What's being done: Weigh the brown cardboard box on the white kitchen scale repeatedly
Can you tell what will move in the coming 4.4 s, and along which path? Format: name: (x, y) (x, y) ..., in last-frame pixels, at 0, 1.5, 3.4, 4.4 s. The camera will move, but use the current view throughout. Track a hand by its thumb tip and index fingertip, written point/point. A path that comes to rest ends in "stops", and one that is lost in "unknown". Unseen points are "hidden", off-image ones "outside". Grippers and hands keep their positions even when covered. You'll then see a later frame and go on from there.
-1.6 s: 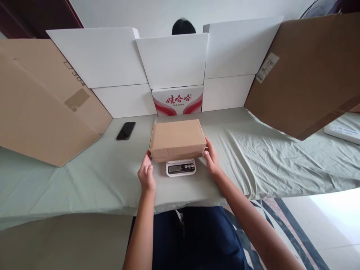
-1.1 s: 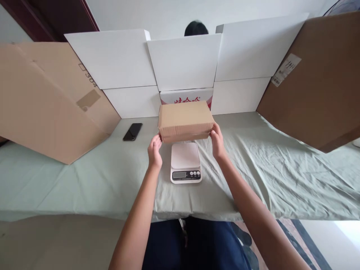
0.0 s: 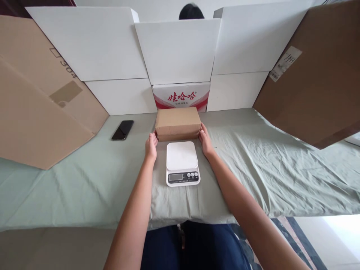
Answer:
brown cardboard box: (178, 124) (181, 144) (179, 125) (182, 138)
left hand: (149, 131)/(156, 129) (148, 172)/(152, 158) (154, 131)/(158, 129) (148, 169)/(156, 154)
right hand: (201, 130)/(200, 122) (208, 164)/(209, 148) (200, 129)/(198, 121) (211, 160)/(209, 140)

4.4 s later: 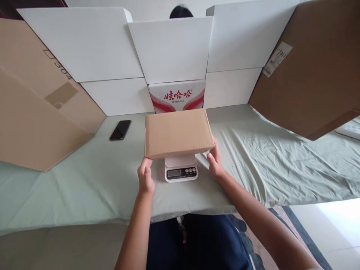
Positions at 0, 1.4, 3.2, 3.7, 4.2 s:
brown cardboard box: (179, 134) (180, 137) (177, 123) stops
left hand: (147, 165)/(155, 151) (145, 166)/(151, 151) (148, 131)/(155, 129) (151, 131)/(157, 129) (152, 132)/(157, 130)
right hand: (208, 154)/(206, 135) (209, 156)/(208, 138) (199, 125)/(197, 120) (198, 125)/(196, 120) unknown

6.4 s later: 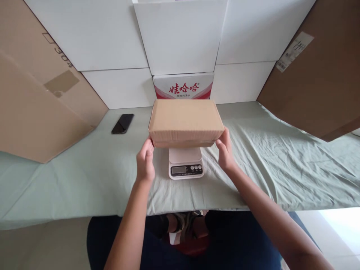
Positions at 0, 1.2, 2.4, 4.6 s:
brown cardboard box: (186, 123) (186, 118) (187, 135) (182, 117)
left hand: (149, 145)/(154, 134) (156, 125)/(163, 124) (154, 162)/(158, 150) (156, 124)/(158, 122)
right hand: (216, 138)/(213, 124) (204, 123)/(203, 116) (212, 155)/(215, 136) (205, 120)/(210, 112)

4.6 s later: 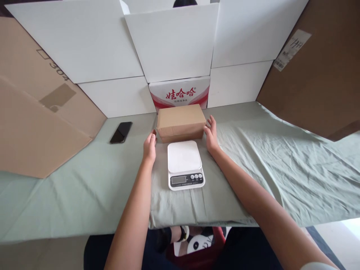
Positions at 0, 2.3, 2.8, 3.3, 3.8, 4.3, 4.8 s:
brown cardboard box: (181, 123) (186, 143) (185, 144) (184, 116) (183, 123) (181, 123) (183, 128)
right hand: (204, 126)/(209, 116) (213, 159)/(220, 140) (214, 160)/(219, 137) (204, 126)/(210, 107) (206, 124)/(208, 114) (201, 128)/(201, 115) (203, 153)/(214, 126)

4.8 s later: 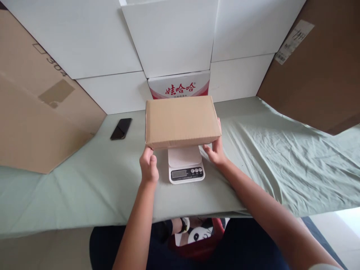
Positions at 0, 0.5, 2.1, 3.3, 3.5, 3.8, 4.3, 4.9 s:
brown cardboard box: (182, 123) (184, 140) (178, 117) (181, 114) (185, 123) (187, 132) (185, 138) (185, 138)
left hand: (152, 154)/(159, 144) (153, 172)/(159, 154) (148, 126)/(158, 124) (156, 138)/(160, 126) (157, 152)/(161, 135) (156, 166)/(160, 146) (155, 171)/(157, 153) (153, 172)/(158, 155)
right hand: (202, 147)/(213, 121) (208, 157)/(216, 134) unknown

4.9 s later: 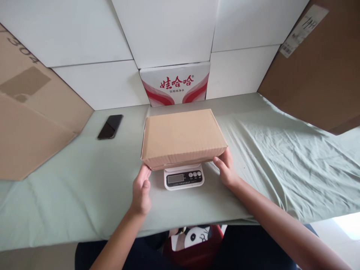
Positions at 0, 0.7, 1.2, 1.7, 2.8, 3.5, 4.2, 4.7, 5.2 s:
brown cardboard box: (183, 139) (178, 116) (180, 117) (180, 116) (178, 137) (179, 138) (180, 113) (177, 116) (178, 112)
left hand: (145, 179)/(151, 158) (149, 127)/(156, 123) (152, 126)/(157, 122) (153, 127)/(159, 123) (140, 172)/(149, 151) (138, 171)/(149, 152) (144, 125)/(156, 120) (137, 126)/(149, 122) (147, 129)/(154, 125)
right hand: (214, 157)/(216, 135) (199, 121)/(199, 112) (205, 119)/(202, 114) (200, 122)/(199, 110) (211, 156)/(213, 136) (210, 156)/(212, 132) (205, 117)/(206, 103) (207, 117)/(204, 109) (200, 126)/(205, 107)

